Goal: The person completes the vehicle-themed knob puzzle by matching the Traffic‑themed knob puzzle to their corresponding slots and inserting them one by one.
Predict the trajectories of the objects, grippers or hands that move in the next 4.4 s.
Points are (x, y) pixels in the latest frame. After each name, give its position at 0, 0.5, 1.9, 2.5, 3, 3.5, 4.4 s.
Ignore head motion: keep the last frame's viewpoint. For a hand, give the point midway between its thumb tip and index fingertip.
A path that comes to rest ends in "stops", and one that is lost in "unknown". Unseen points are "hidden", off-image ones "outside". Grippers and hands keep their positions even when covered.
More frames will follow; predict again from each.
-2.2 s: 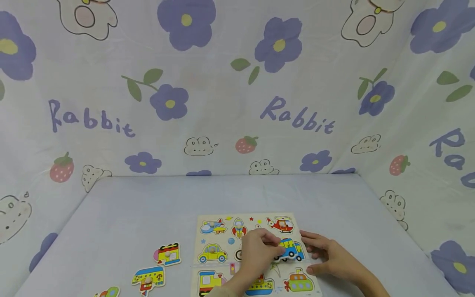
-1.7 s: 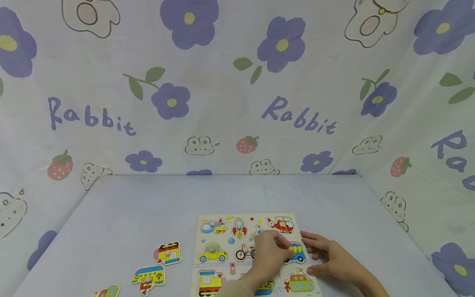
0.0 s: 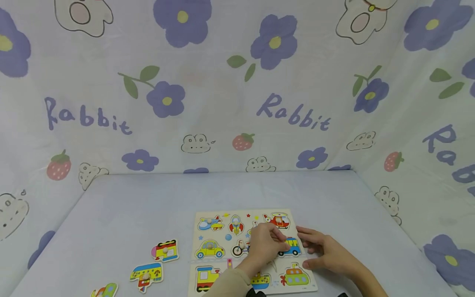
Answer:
left hand: (287, 233) (287, 234) (286, 233) (186, 238) (177, 241) stops

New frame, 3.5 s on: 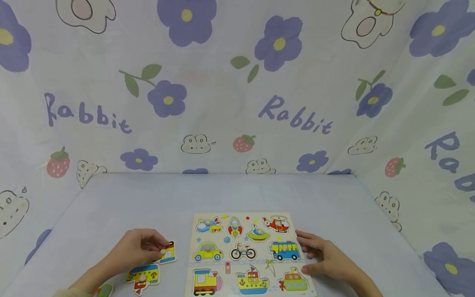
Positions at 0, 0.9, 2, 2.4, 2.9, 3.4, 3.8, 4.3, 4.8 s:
red and yellow train puzzle piece: (163, 252) (163, 252) (167, 248) (174, 252) (189, 262) (195, 274) (201, 278) (207, 283) (207, 282)
left hand: (176, 241) (178, 242) (183, 236) (189, 238) (202, 247) (205, 256) (213, 262) (216, 266) (215, 267)

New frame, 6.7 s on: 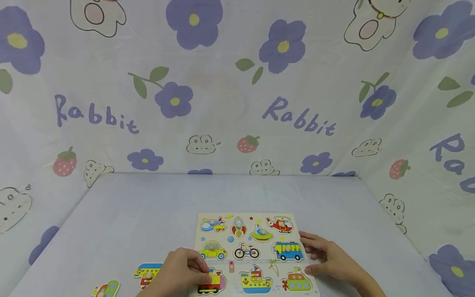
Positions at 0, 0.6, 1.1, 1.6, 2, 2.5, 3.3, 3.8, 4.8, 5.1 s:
yellow and blue ship puzzle piece: (149, 275) (149, 275) (153, 273) (152, 273) (153, 272) (153, 272) (153, 271) (151, 271) (210, 263) (230, 277)
left hand: (217, 262) (164, 248) (166, 253) (169, 256) (169, 258) (168, 261) (168, 259) (166, 257) (220, 249) (238, 260)

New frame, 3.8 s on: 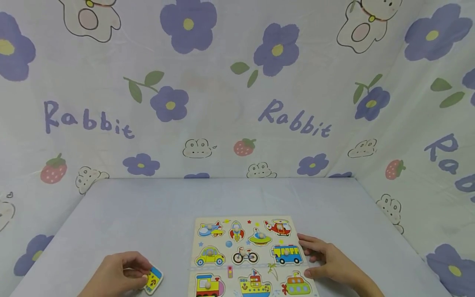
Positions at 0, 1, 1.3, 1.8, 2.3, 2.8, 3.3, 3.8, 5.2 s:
yellow and blue ship puzzle piece: (147, 278) (208, 269) (228, 283) (231, 282) (235, 282) (249, 286) (254, 285) stops
left hand: (162, 263) (218, 254) (237, 265) (243, 267) (245, 265) (255, 267) (260, 267) (259, 267) (196, 259)

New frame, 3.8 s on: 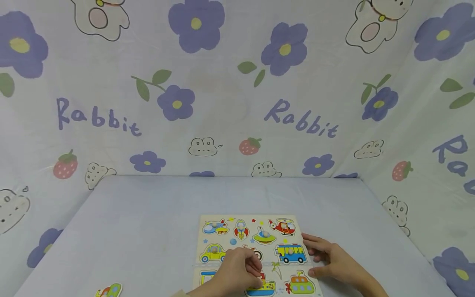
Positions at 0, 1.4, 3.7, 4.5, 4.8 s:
green submarine puzzle piece: (110, 291) (110, 291) hidden (160, 266) (188, 250)
left hand: (264, 265) (202, 256) unknown

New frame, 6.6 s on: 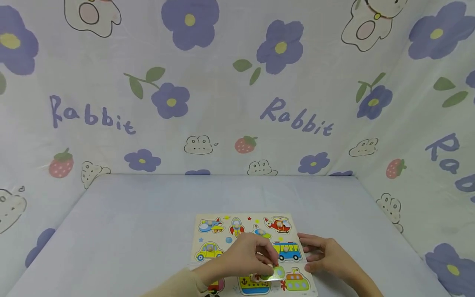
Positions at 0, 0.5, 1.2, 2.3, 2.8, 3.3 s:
green submarine puzzle piece: (269, 273) (285, 283) (295, 284) stops
left hand: (276, 255) (289, 265) (299, 264) (299, 262) (300, 265) (299, 254)

